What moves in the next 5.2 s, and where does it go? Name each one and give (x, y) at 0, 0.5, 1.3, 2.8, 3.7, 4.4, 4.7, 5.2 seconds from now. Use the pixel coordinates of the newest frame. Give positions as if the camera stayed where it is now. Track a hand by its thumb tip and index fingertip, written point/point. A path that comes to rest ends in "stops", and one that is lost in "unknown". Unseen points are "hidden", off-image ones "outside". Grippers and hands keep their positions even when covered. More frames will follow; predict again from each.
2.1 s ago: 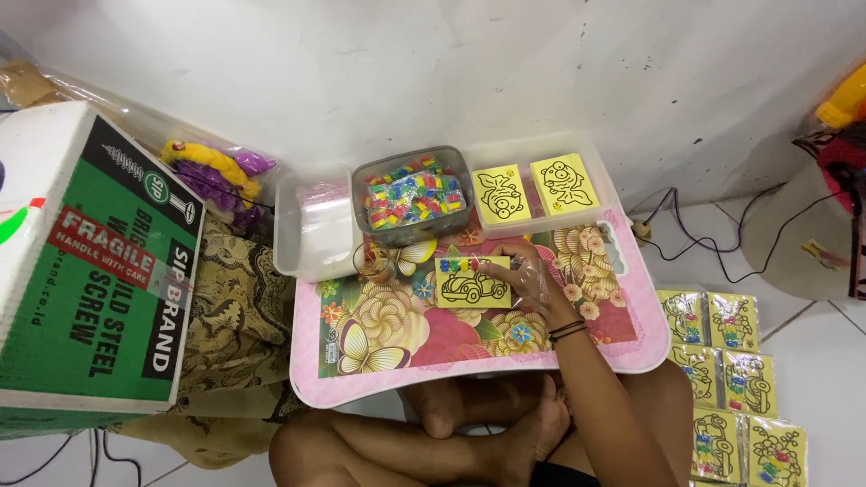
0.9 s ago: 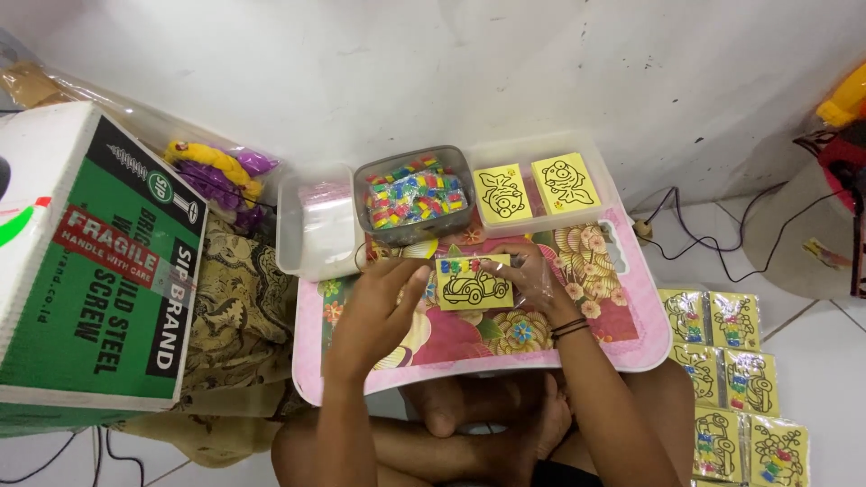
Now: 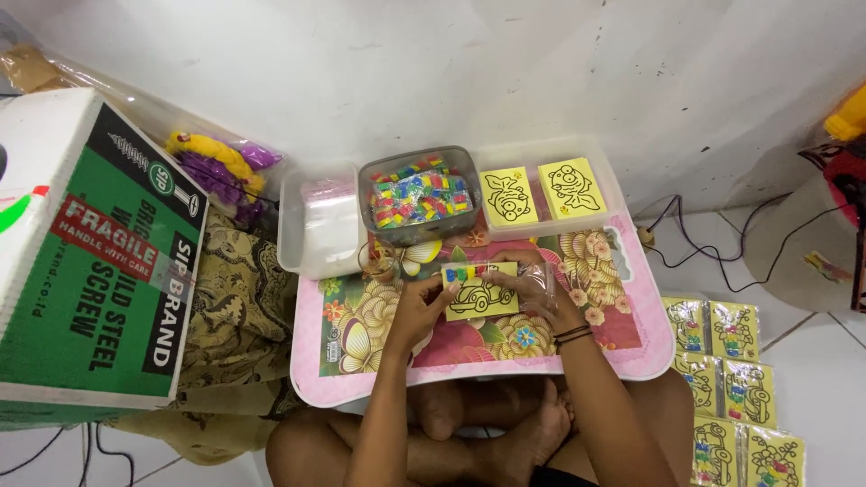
yellow car picture card with colored sand packets in a clear sleeve: (480, 291) (480, 294) (462, 286) (463, 284) (461, 281) (459, 291) (451, 296) (450, 294)
left hand: (458, 288)/(458, 304) (455, 287)/(460, 295) (437, 276)/(447, 286) (432, 276)/(446, 285) (429, 274)/(443, 277) (434, 280)/(440, 288) (435, 292)/(441, 283) (433, 289)/(440, 297)
right hand: (483, 277)/(483, 272) (479, 284)/(480, 276) (481, 280)/(499, 287) (499, 255)/(504, 267) (532, 233)/(520, 244) (402, 271)/(395, 261) (386, 284)/(390, 265) (382, 284)/(380, 276)

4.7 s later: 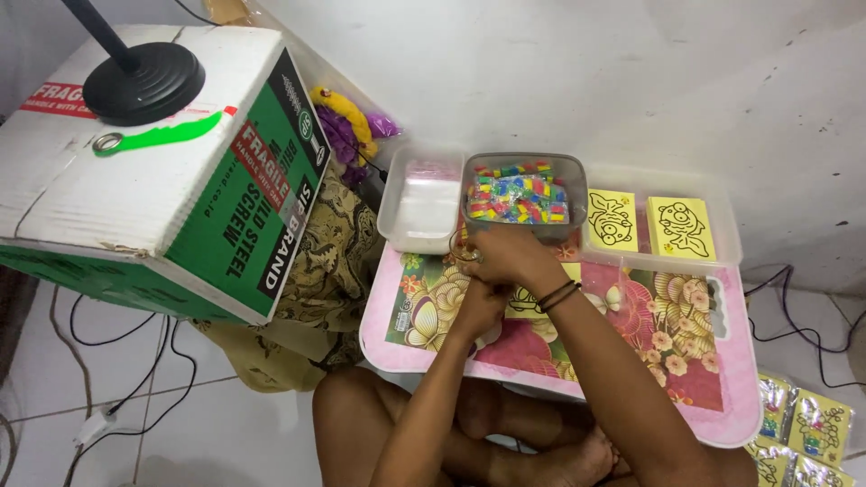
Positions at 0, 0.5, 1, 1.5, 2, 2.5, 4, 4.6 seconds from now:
yellow car picture card with colored sand packets in a clear sleeve: (526, 300) (529, 298) (532, 297) (532, 296) (533, 296) (534, 295) (539, 293) (542, 291)
small thin wooden stick: hidden hidden hidden hidden hidden (465, 243) (485, 249) (627, 258)
left hand: (512, 292)/(519, 285) (513, 288)/(518, 297) (514, 278)/(508, 304) (516, 277)/(510, 302) (520, 278)/(516, 299) (519, 277)/(519, 294) stops
right hand: (469, 271)/(474, 255) (467, 270)/(464, 262) (473, 263)/(473, 265) (478, 252)/(475, 253) (477, 237)/(472, 236) (478, 240)/(475, 240) (491, 236)/(489, 233) (642, 257)/(647, 256)

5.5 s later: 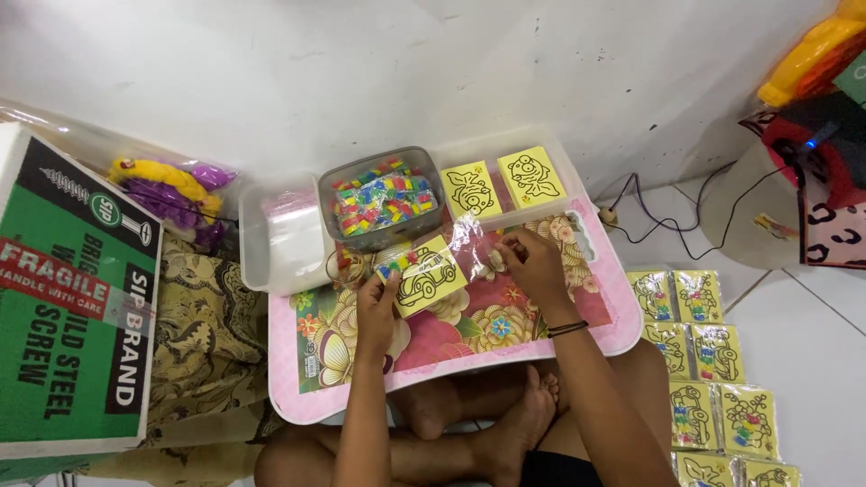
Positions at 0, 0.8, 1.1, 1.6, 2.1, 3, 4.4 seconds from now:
right hand: (497, 248)/(500, 246) (509, 244)/(509, 244) (515, 231)/(515, 237) (507, 237)/(512, 240) (505, 241)/(508, 244) (511, 235)/(507, 230) (510, 241)/(511, 239)

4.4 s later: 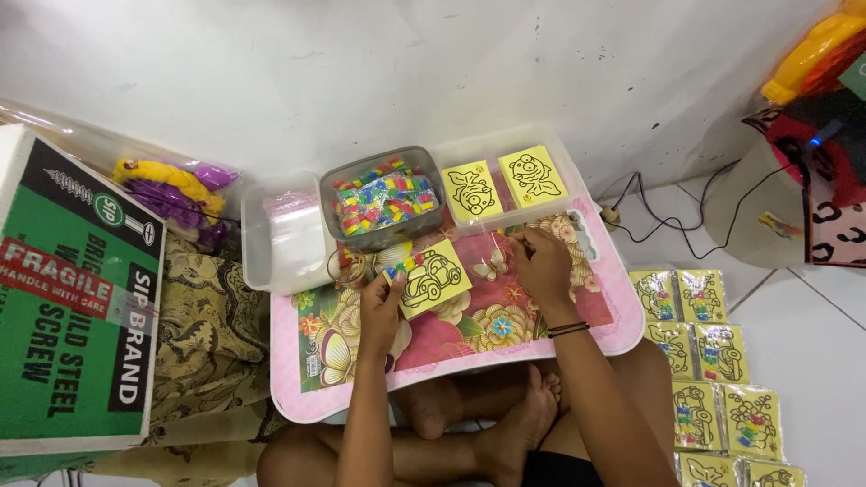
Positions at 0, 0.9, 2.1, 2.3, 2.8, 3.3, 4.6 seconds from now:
right hand: (511, 241)/(512, 239) (513, 243)/(514, 242) (507, 243)/(507, 240) (507, 240)/(513, 223) (501, 233)/(511, 229) (490, 241)/(493, 236) (473, 247)/(455, 238)

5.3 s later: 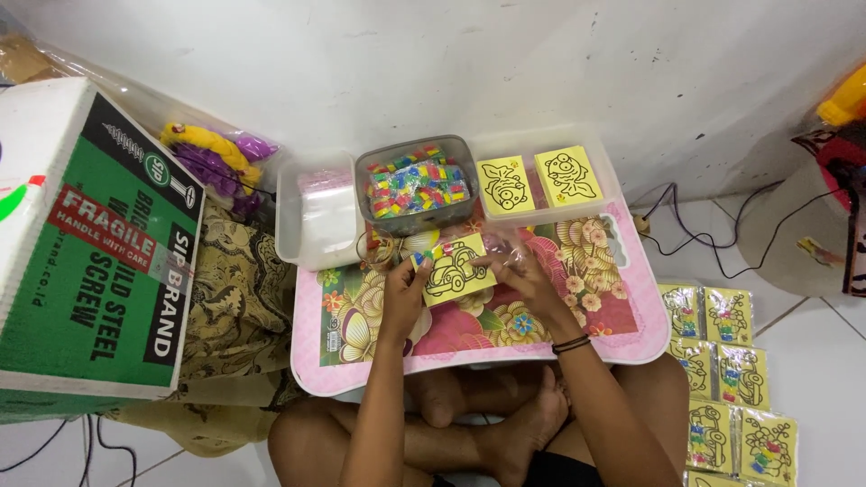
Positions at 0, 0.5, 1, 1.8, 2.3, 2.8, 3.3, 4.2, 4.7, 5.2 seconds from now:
yellow car picture card with colored sand packets in a clear sleeve: (455, 268) (452, 265) (453, 256) (470, 268) (470, 269) (475, 272) (477, 274) (472, 284) stops
left hand: (426, 261)/(439, 270) (423, 257)/(436, 270) (427, 257)/(432, 281) (455, 289)/(450, 298) (455, 288)/(451, 298) (456, 291)/(454, 299) (458, 290)/(454, 297) (456, 282)/(455, 287) (442, 272)/(438, 257) (444, 273)/(442, 255)
right hand: (493, 260)/(491, 222) (521, 238)/(526, 229) (474, 289)/(469, 268) (498, 266)/(499, 241) (497, 264)/(498, 236) (499, 263)/(505, 233) (500, 260)/(506, 225) (498, 266)/(503, 228) (497, 267)/(493, 236) (494, 267)/(491, 250)

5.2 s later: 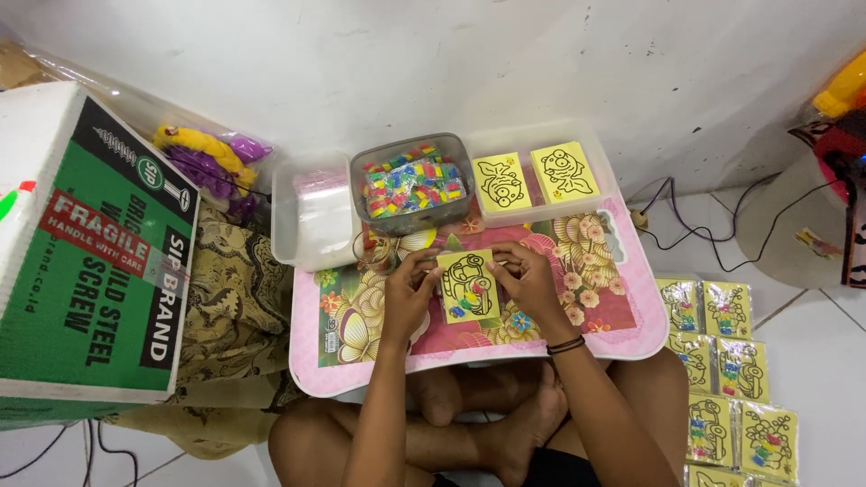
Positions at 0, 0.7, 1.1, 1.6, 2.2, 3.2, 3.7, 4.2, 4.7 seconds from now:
left hand: (440, 269)/(438, 252) (434, 266)/(439, 271) (436, 263)/(442, 263) (457, 275)/(460, 259) (468, 271)/(460, 241) (461, 268)/(457, 238) (455, 267)/(447, 239) (458, 269)/(444, 242) (464, 276)/(454, 253)
right hand: (490, 263)/(487, 246) (491, 259)/(487, 258) (495, 253)/(489, 252) (490, 249)/(490, 246) (469, 270)/(465, 244) (469, 272)/(463, 239) (463, 277)/(464, 238) (466, 273)/(471, 239) (485, 266)/(494, 230)

